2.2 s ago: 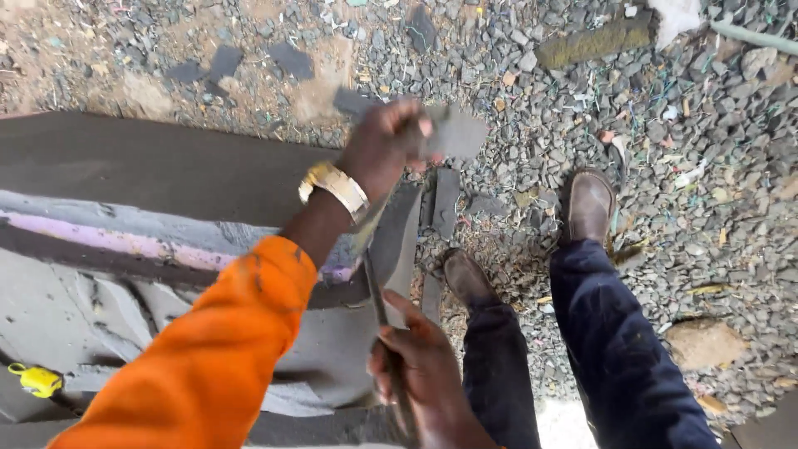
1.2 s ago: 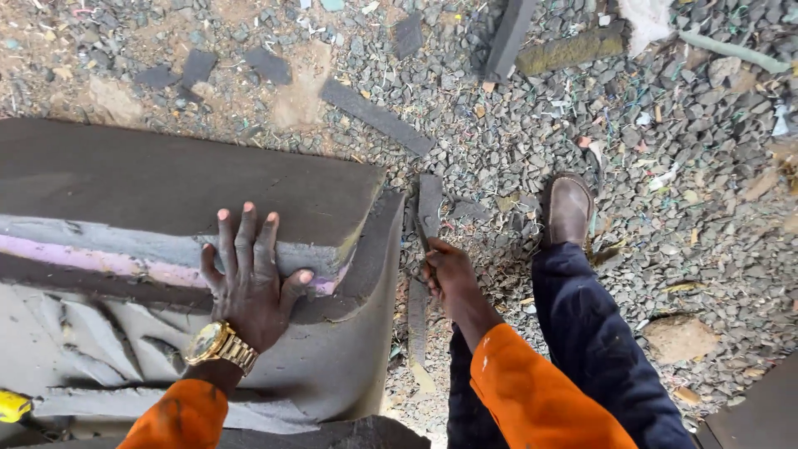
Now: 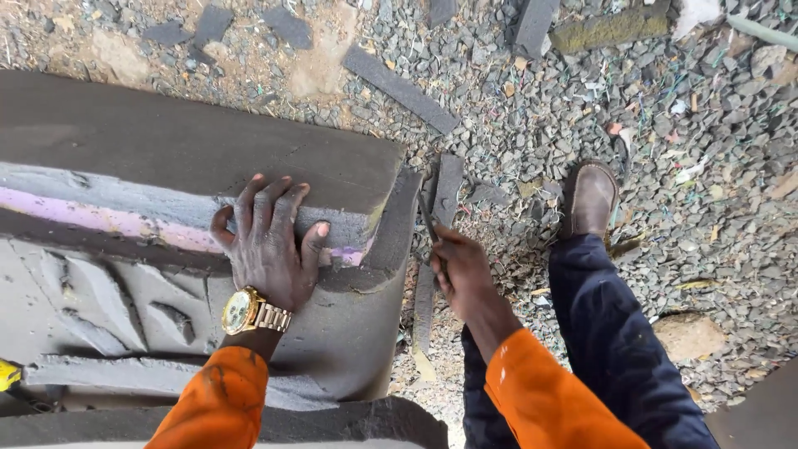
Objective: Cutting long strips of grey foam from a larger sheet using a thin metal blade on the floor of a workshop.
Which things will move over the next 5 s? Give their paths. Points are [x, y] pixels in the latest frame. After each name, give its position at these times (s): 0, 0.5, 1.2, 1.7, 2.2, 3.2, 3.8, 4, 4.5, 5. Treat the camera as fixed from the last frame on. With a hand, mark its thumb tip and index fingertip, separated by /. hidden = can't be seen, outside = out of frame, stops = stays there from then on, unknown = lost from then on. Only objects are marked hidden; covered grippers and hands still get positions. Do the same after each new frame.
thin metal hacksaw blade: [429, 224] [418, 227] [414, 224] [407, 263] [396, 311] [381, 310] [332, 344] [341, 346] [371, 326] [421, 317]
right hand: [442, 245]/[439, 231] [429, 248]/[430, 231] [420, 243]/[418, 227] [411, 267]/[410, 247] [395, 313]/[405, 280] [371, 319]/[392, 283] [310, 373]/[357, 317] [330, 361]/[356, 306] [365, 337]/[387, 294] [431, 345]/[419, 299]

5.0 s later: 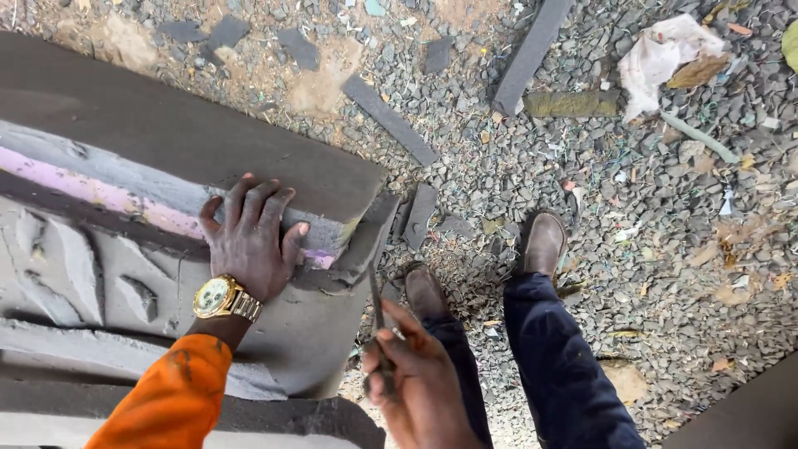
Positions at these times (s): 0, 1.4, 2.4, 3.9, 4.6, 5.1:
thin metal hacksaw blade: [378, 312] [480, 270] [483, 250] [470, 250] [389, 229] [372, 239]
left hand: [302, 226]/[296, 193] [397, 212]/[390, 212] [421, 218]/[393, 196] [418, 201]/[406, 198] [366, 235]/[366, 185] [303, 189]/[292, 171]
right hand: [383, 334]/[379, 298] [490, 300]/[486, 275] [495, 289]/[494, 265] [486, 275]/[482, 257] [391, 250]/[384, 238] [372, 255]/[375, 246]

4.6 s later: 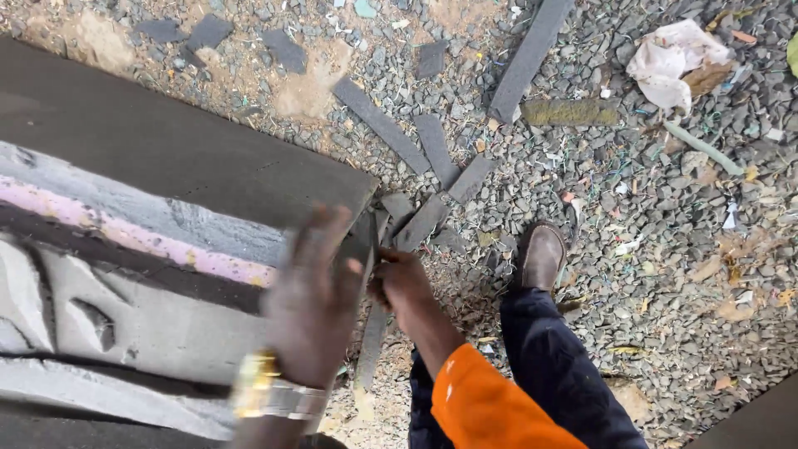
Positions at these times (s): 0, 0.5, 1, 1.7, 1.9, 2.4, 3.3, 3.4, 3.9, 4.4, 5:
thin metal hacksaw blade: [377, 247] [361, 256] [347, 275] [310, 332] [348, 308] [426, 313] [427, 318] [423, 305] [339, 201] [326, 212] [318, 220]
left hand: [347, 259]/[348, 204] [280, 206]/[270, 186] [279, 199]/[267, 199] [266, 202]/[274, 198] [263, 261]/[276, 238] [362, 239]/[381, 220] [313, 331]/[320, 326] [262, 360]/[279, 328] [307, 291]/[287, 281] [300, 259]/[289, 268] [286, 265]/[285, 277]
right hand: [378, 270]/[371, 256] [357, 276]/[362, 265] [337, 287]/[341, 275] [272, 382]/[315, 332] [332, 352]/[355, 315] [423, 376]/[424, 321] [443, 364]/[439, 315] [435, 356]/[436, 304] [405, 255]/[406, 254] [378, 234]/[378, 237] [358, 247]/[358, 248]

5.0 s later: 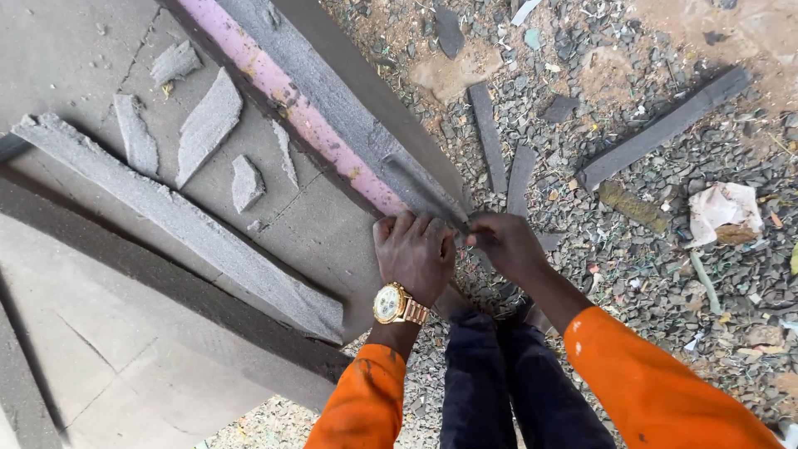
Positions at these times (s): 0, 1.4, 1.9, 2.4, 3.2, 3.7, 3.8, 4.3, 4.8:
thin metal hacksaw blade: [430, 200] [242, 294] stops
long thick grey foam strip: [125, 293] hidden outside outside [577, 380] [637, 369] [640, 282] [464, 99] [443, 122]
right hand: [469, 240]/[468, 241] [289, 446]/[299, 323] outside/[506, 294] [495, 329]/[524, 292] [477, 200]/[479, 207] [479, 171]/[477, 192] [475, 173]/[474, 196] [470, 204]/[474, 232] [469, 202]/[479, 220]

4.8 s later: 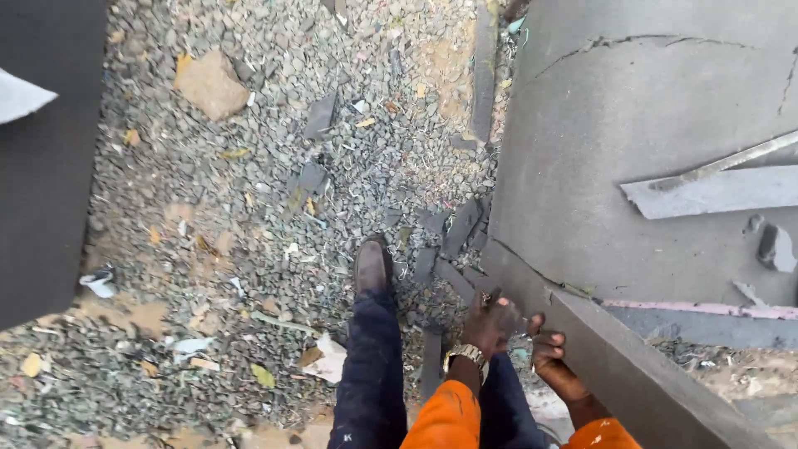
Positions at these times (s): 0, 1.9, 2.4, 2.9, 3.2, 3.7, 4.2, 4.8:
long thick grey foam strip: [642, 380] [591, 360] [592, 372] [635, 374] [655, 365] [670, 362] [698, 371] [710, 358]
left hand: [504, 338]/[494, 293] [522, 255]/[503, 259] [520, 249]/[499, 255] [538, 284]/[517, 273] [588, 309]/[534, 271] [598, 310]/[523, 265] [596, 315]/[525, 265] [597, 307]/[528, 262]

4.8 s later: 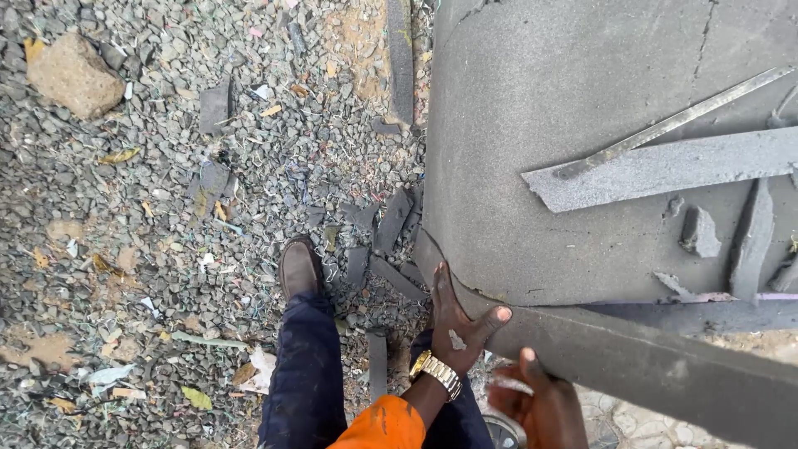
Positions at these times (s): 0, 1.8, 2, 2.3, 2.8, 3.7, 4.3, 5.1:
long thick grey foam strip: [623, 362] [606, 329] [611, 326] [617, 328] [616, 338] [658, 328] [676, 332] [660, 324]
left hand: [508, 313]/[440, 264] [453, 263]/[438, 257] [471, 313]/[454, 303] [443, 265]/[457, 274] [489, 302]/[454, 283] [544, 317]/[449, 272] [617, 367]/[529, 291] [602, 354]/[481, 265]
right hand: [529, 344]/[525, 349] [503, 311]/[534, 335] [502, 310]/[531, 333] [509, 312]/[539, 337] [508, 311]/[535, 334] [675, 316]/[670, 336] [676, 321]/[637, 337] [658, 324]/[636, 335]

